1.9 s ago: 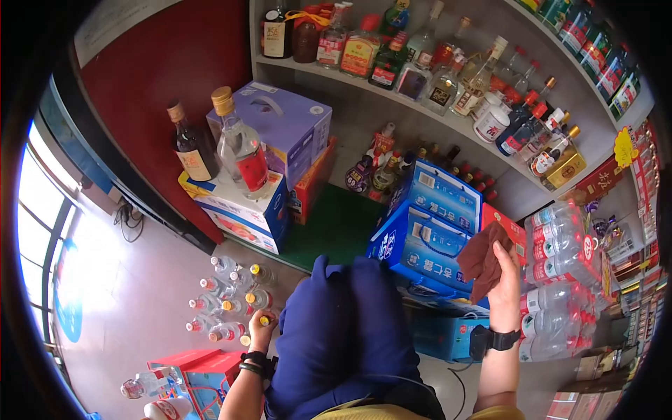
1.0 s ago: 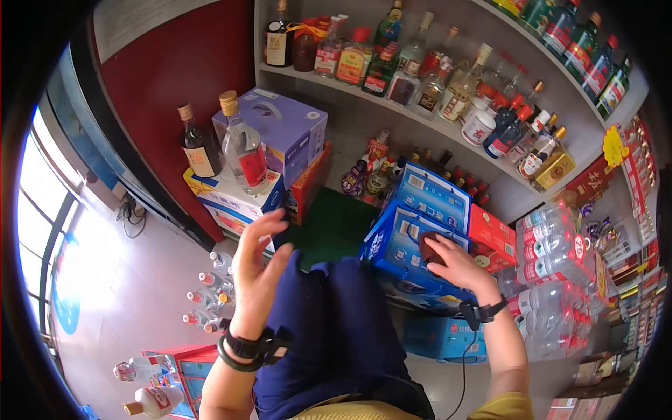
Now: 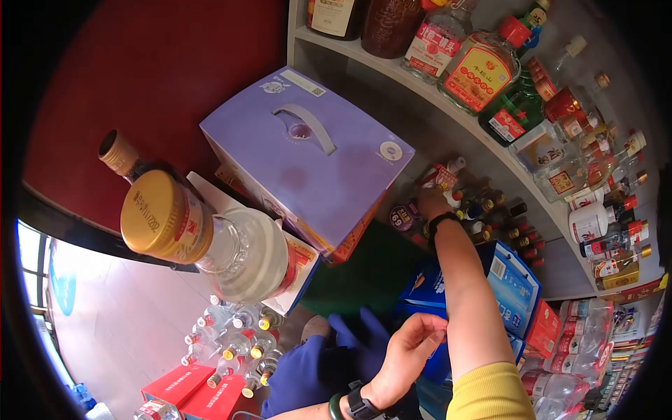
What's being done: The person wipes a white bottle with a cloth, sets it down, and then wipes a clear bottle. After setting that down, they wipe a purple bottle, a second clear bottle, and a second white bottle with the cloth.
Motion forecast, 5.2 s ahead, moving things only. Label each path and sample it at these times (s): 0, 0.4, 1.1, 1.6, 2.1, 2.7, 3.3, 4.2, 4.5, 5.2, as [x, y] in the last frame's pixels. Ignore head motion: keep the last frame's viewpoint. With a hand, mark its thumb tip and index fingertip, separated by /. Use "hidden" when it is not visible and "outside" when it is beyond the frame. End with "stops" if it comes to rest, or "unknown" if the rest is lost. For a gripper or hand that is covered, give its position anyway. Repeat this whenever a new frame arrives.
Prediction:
brown cloth: hidden hidden hidden [497, 408] outside outside outside outside [457, 416] outside
purple bottle: [406, 213] [416, 218] outside outside outside outside outside [424, 416] [437, 416] outside
purple price tag: [400, 217] [407, 223] outside outside outside outside outside outside [417, 419] outside
left hand: [441, 332]/[444, 324] [440, 330]/[441, 323] outside outside outside outside outside outside/[408, 412] outside outside/[398, 419]
right hand: [420, 200]/[421, 197] [432, 207]/[429, 199] outside [505, 405]/[525, 383] outside/[549, 409] outside outside outside/[473, 406] [472, 412]/[470, 391] outside/[454, 410]

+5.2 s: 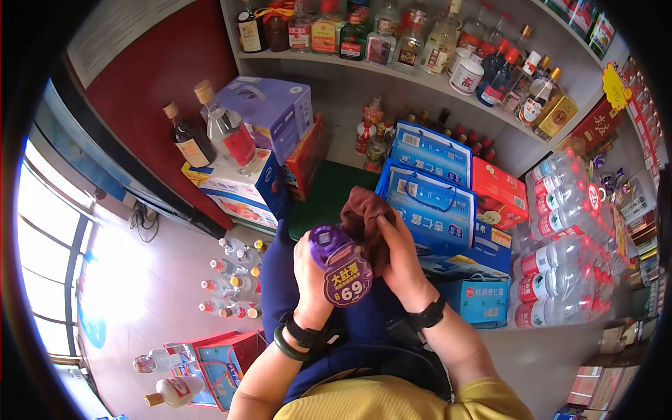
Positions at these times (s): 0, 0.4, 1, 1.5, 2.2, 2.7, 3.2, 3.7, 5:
brown cloth: [366, 218] [434, 250] [447, 235] [470, 223] [370, 262] [364, 266] [382, 263] [376, 269] [345, 281]
purple bottle: [334, 252] [329, 257] [338, 254] [344, 260] [333, 261] [336, 255] [365, 264] [349, 266] [319, 276]
purple price tag: [348, 281] [346, 283] [431, 183] [434, 198] stops
left hand: [353, 249]/[334, 230] [347, 248]/[333, 234] [355, 251]/[339, 236] [351, 263]/[332, 230] [322, 242]/[318, 212] [364, 251]/[347, 229] [388, 287]/[379, 260] [361, 259]/[355, 249] [323, 256]/[316, 255]
right hand: [378, 219]/[370, 202] [451, 228]/[412, 226] [449, 231]/[442, 227] [483, 221]/[487, 194] [366, 253]/[364, 235] [370, 246]/[361, 230] [385, 257]/[379, 232] [382, 268]/[373, 236] [353, 272]/[347, 241]

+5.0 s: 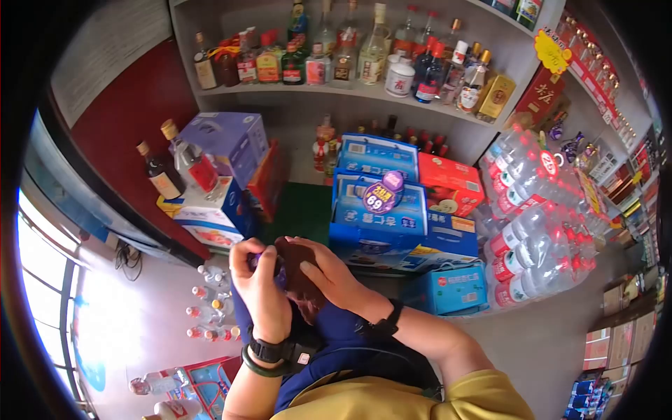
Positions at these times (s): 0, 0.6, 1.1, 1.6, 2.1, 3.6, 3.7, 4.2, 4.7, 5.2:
brown cloth: [298, 275] [322, 254] [319, 257] [319, 258] [315, 245] [306, 247] [315, 245] [317, 252] [300, 259] [333, 237]
purple bottle: [269, 267] [298, 252] [291, 252] [294, 259] [306, 270] [311, 272] [315, 267] [293, 256] [270, 277] [280, 272]
left hand: [270, 250]/[264, 249] [277, 212]/[283, 216] [273, 225]/[284, 234] [276, 226]/[287, 231] [291, 246]/[295, 243] [275, 238]/[283, 254] [282, 234]/[287, 252] [282, 227]/[286, 226] [254, 254]/[252, 251] [239, 258]/[258, 271]
right hand: [304, 266]/[295, 239] [326, 245]/[315, 231] [318, 238]/[304, 230] [313, 243]/[303, 238] [318, 251]/[310, 234] [307, 241]/[298, 240] [314, 238]/[306, 237] [314, 234]/[300, 234] [303, 269]/[290, 241] [351, 211]/[324, 210]

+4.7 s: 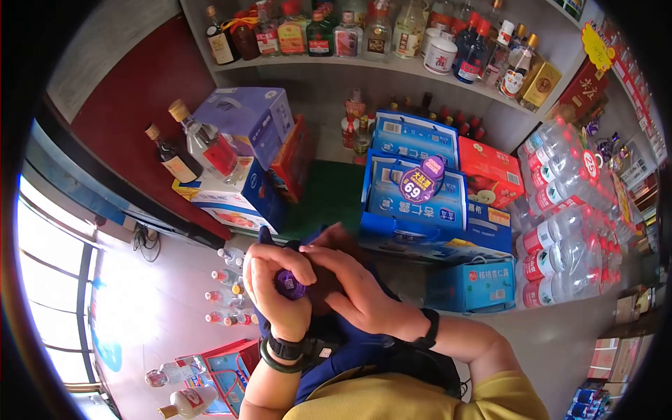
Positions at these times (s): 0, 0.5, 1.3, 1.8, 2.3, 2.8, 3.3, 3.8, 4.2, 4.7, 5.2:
brown cloth: [332, 262] [369, 232] [331, 259] [363, 245] [389, 273] [501, 224] [552, 250] [539, 260] [513, 228] [499, 227] [499, 227]
purple bottle: [297, 283] [315, 280] [302, 280] [315, 270] [342, 256] [461, 197] [520, 187] [497, 203] [485, 206] stops
left hand: [279, 257]/[276, 256] [260, 266]/[283, 280] [253, 262]/[280, 279] [258, 323]/[289, 325] [334, 306]/[339, 305] [469, 138]/[469, 171] [533, 132]/[534, 160] [517, 173]/[513, 188] [498, 170]/[501, 164] [298, 122]/[312, 141] [278, 152]/[286, 166]
right hand: [335, 273]/[321, 241] [390, 203]/[359, 201] [332, 251]/[318, 244] [360, 235]/[334, 229] [388, 249]/[361, 242] [518, 217]/[505, 205] [571, 241]/[557, 239] [554, 250]/[545, 246] [519, 221]/[523, 210] [527, 160]/[523, 145] [314, 105]/[315, 101]

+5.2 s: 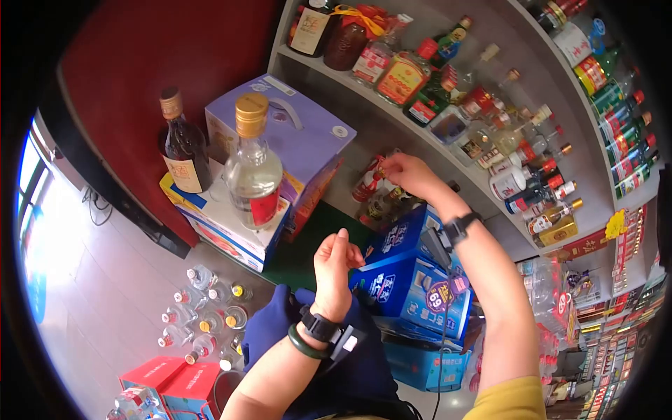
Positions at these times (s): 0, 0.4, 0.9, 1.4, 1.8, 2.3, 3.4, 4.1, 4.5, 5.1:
brown cloth: [476, 333] [476, 333] [476, 333] [476, 333] [476, 333] [473, 330] [528, 408] [467, 412] [456, 390] [482, 414]
clear bottle with gold cap and yellow label: [380, 207] [380, 207] [377, 201] [461, 313] [421, 370] [411, 366] [419, 374] [431, 371] [448, 358] [445, 395]
left hand: [343, 230]/[348, 253] [343, 220]/[350, 242] [337, 218]/[344, 238] [417, 326]/[409, 282] [430, 407]/[423, 368] [433, 403]/[423, 371] [426, 412]/[412, 382] [430, 402]/[423, 363] [434, 383]/[426, 365] outside/[439, 385]
right hand: [385, 176]/[384, 168] [387, 193]/[392, 186] [394, 189]/[398, 185] [508, 302]/[508, 282] [549, 381]/[553, 356] [479, 323]/[484, 316] [558, 394]/[556, 374] outside/[468, 364] [458, 392]/[493, 356] [511, 400]/[474, 377]

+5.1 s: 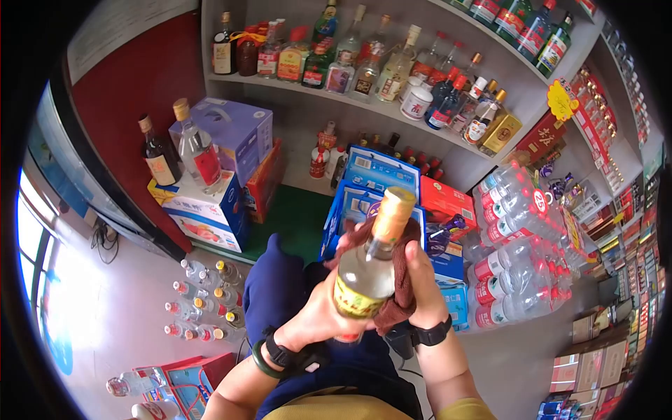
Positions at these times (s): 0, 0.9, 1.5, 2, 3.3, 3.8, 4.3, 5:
brown cloth: [400, 278] [421, 294] [406, 271] [393, 338] [388, 267] [438, 265] [428, 303] [407, 280]
clear bottle with gold cap and yellow label: [366, 275] [394, 318] [385, 265] [395, 360] [363, 275] [385, 305] [374, 318] [367, 296]
left hand: [375, 320]/[364, 271] [387, 368]/[397, 329] [363, 287]/[352, 275] [386, 399]/[419, 337] [367, 296]/[343, 270] [379, 342]/[365, 299] [353, 326]/[348, 300] [377, 335]/[351, 290]
right hand: [416, 242]/[362, 227] [443, 296]/[401, 262] [387, 268]/[418, 240] [443, 364]/[409, 327] [387, 244]/[395, 228] [468, 270]/[424, 244] [439, 289]/[430, 288] [418, 299]/[378, 247]

